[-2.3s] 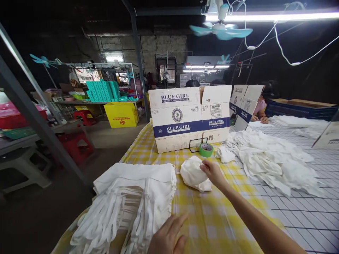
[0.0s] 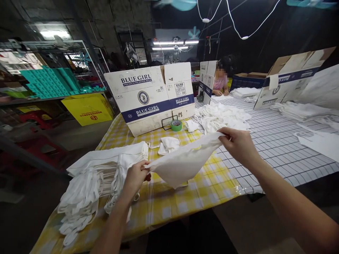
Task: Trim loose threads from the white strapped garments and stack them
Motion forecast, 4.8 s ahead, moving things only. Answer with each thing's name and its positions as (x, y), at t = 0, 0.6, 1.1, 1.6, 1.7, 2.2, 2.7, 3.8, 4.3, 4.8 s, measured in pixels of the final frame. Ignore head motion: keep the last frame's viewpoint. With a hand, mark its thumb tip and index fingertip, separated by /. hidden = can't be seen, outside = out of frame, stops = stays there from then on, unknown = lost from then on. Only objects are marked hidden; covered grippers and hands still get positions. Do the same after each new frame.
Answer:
white strapped garment: (183, 164) (182, 176) (187, 179) (187, 177) (187, 176) (188, 176) (189, 173) hidden (189, 190) (193, 190)
left hand: (153, 168)/(154, 165) (116, 160)/(120, 153) (165, 164)/(163, 167) unknown
right hand: (221, 137)/(216, 137) (268, 133)/(263, 132) (209, 158)/(211, 160) (206, 158)/(205, 156) (206, 159)/(205, 156) (209, 155)/(208, 156) (209, 152)/(210, 156) unknown

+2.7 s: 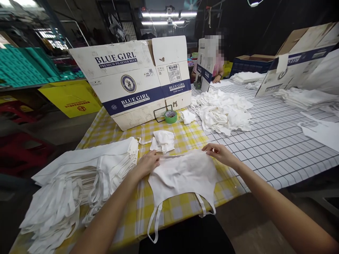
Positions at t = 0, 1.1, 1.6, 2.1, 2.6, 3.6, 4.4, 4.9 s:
white strapped garment: (183, 176) hidden (180, 227) (186, 210) (181, 178) (153, 230) (176, 236) (180, 180)

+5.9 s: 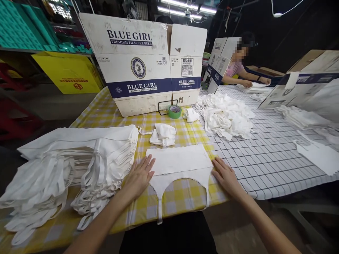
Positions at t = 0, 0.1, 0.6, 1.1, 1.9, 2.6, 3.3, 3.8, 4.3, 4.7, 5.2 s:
white strapped garment: (180, 164) (180, 164) (177, 165) (177, 165) (179, 166) (178, 163) (176, 162) stops
left hand: (152, 171)/(155, 160) (151, 172)/(152, 161) (196, 177)/(198, 162) unknown
right hand: (215, 170)/(213, 162) (225, 182)/(223, 177) (202, 217)/(199, 217) (235, 247)/outside outside/(295, 253) (229, 204)/(233, 219) (209, 174)/(207, 177) (202, 163)/(202, 166) (199, 163)/(199, 166) stops

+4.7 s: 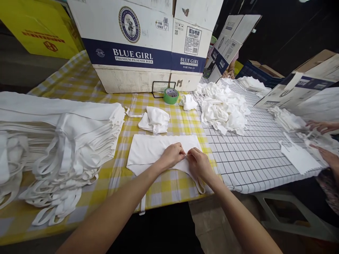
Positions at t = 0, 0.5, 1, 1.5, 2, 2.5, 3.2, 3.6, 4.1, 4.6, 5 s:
white strapped garment: (163, 152) (163, 152) (166, 151) (168, 154) (166, 156) (165, 159) (164, 163) (164, 160) (163, 158) (163, 159) (165, 155)
left hand: (185, 155)/(186, 158) (187, 159)/(187, 159) (178, 155)/(186, 153) (148, 168)/(159, 160) (147, 168)/(158, 160) (144, 172)/(157, 160) outside (163, 241)/outside (159, 229)/(161, 245) (151, 171)/(155, 166) (152, 161)/(155, 161)
right hand: (191, 155)/(189, 158) (191, 158)/(190, 159) (213, 210)/(212, 198) (138, 225)/(138, 219) (172, 253)/outside outside (184, 233)/(171, 240) (168, 224)/(160, 214) (162, 213)/(156, 212) (162, 177)/(162, 180) (163, 166)/(160, 166)

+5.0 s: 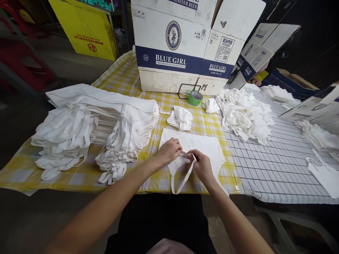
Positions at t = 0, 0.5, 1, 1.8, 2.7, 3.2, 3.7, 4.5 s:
white strapped garment: (192, 148) (192, 147) (192, 147) (194, 148) (188, 149) (206, 124) (190, 161) (206, 163)
left hand: (181, 151)/(183, 152) (183, 150)/(183, 151) (182, 150)/(181, 153) (173, 150)/(175, 142) (168, 132)/(163, 132) (177, 114)/(174, 114) (151, 172)/(169, 168) (154, 154)/(157, 150)
right hand: (191, 156)/(188, 156) (190, 152)/(185, 153) (186, 151)/(181, 152) (201, 186)/(199, 172) (215, 141)/(218, 142) (247, 128)/(240, 127) (229, 172)/(223, 171) (264, 166)/(255, 162)

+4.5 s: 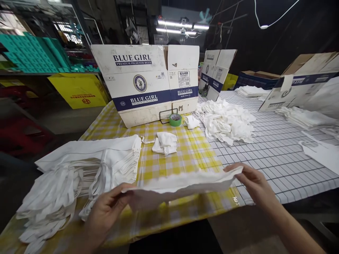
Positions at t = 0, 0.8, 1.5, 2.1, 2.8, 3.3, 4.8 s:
white strapped garment: (183, 188) (178, 182) (181, 177) (180, 168) (101, 176) (25, 189) (84, 157)
white strapped garment: (165, 143) (165, 143) (165, 143) (165, 143) (165, 143) (165, 143) (178, 167)
left hand: (130, 195)/(135, 189) (149, 166)/(150, 169) (148, 167)/(146, 173) (142, 161)/(141, 168) outside unknown
right hand: (236, 174)/(229, 172) (205, 161)/(209, 167) (210, 160)/(211, 164) (217, 152)/(219, 157) (181, 147)/(192, 158) (106, 145)/(115, 154) (176, 157)/(177, 159)

